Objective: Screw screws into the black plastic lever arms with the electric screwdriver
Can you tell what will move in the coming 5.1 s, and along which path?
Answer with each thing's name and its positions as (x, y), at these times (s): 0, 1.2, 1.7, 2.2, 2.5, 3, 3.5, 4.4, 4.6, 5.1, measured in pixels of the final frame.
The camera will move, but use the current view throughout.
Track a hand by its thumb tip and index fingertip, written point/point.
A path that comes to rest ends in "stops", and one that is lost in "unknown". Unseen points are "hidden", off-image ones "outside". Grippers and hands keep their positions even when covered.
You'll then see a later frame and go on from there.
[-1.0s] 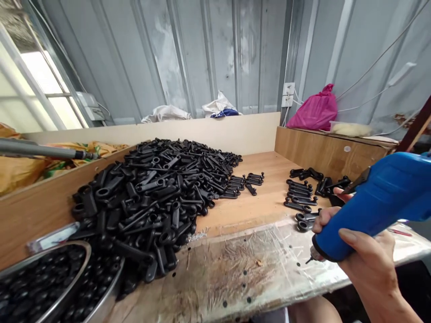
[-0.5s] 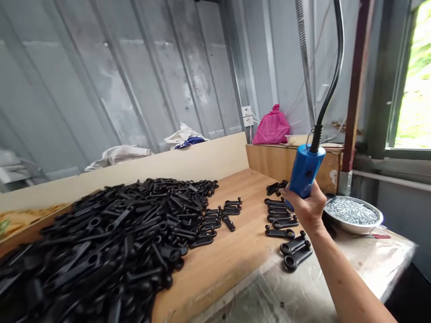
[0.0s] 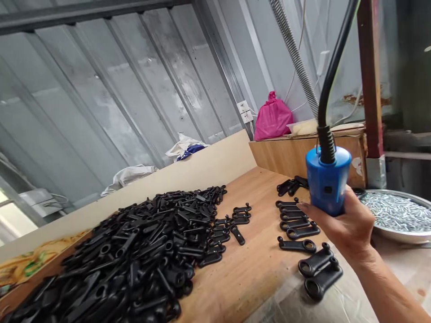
blue electric screwdriver: (328, 181) (303, 190) (310, 188) (270, 203) (220, 204) (226, 206) (225, 209) (216, 213) (214, 214) (215, 218)
row of black plastic lever arms: (217, 240) (225, 227) (227, 244) (233, 279) (240, 278) (244, 277) (242, 276) (243, 279) stops
left hand: (224, 308)/(221, 283) (238, 241)/(224, 221) (243, 264)/(226, 236) outside/(232, 260) (246, 286)/(237, 261) (242, 284)/(240, 263) (238, 288)/(237, 262) (251, 301)/(239, 262) (247, 289)/(240, 263) (241, 283)/(240, 263)
right hand: (300, 199)/(315, 183) (287, 207)/(297, 186) (286, 209)/(297, 201) (241, 227)/(249, 223) (204, 220)/(215, 217) (212, 221)/(220, 218) (209, 226)/(218, 221) (202, 234)/(211, 230) (200, 235)/(209, 232) (200, 243)/(209, 238)

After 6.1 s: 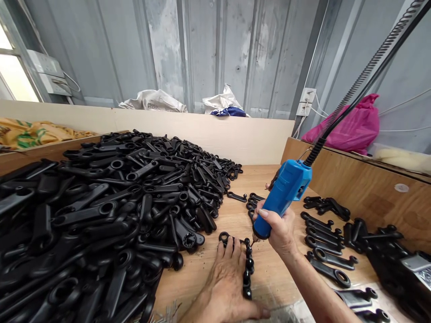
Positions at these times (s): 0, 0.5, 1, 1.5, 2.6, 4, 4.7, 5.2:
blue electric screwdriver: (282, 197) (278, 199) (273, 204) (301, 205) (290, 212) (293, 210) (287, 213) (281, 217)
right hand: (260, 209)/(260, 210) (254, 212)/(256, 210) (248, 221)/(250, 219) (263, 218)/(264, 217) (260, 226)/(260, 223) (264, 224)/(263, 223) (253, 231)/(258, 227) (245, 238)/(249, 236)

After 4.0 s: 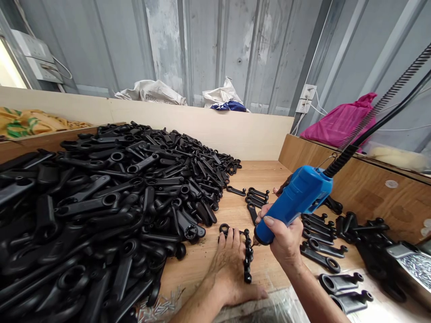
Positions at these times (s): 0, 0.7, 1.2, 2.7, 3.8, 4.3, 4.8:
blue electric screwdriver: (293, 203) (286, 205) (281, 209) (289, 209) (290, 210) (281, 213) (292, 213)
right hand: (265, 216)/(264, 214) (255, 221)/(258, 218) (247, 228)/(250, 227) (259, 227)/(264, 214) (258, 228)/(264, 207) (247, 236)/(251, 230) (256, 237)/(258, 229)

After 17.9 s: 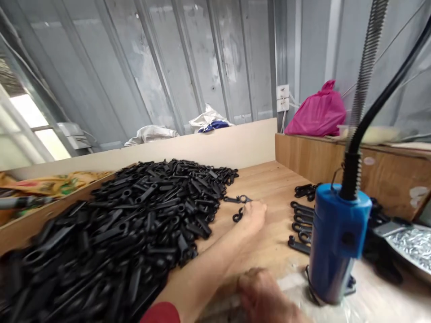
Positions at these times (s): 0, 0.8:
small bunch of black plastic lever arms: (244, 208) (212, 322)
left hand: (264, 217)/(259, 212) (243, 319)/(228, 301)
right hand: (236, 295)/(242, 295) (253, 280)/(252, 288)

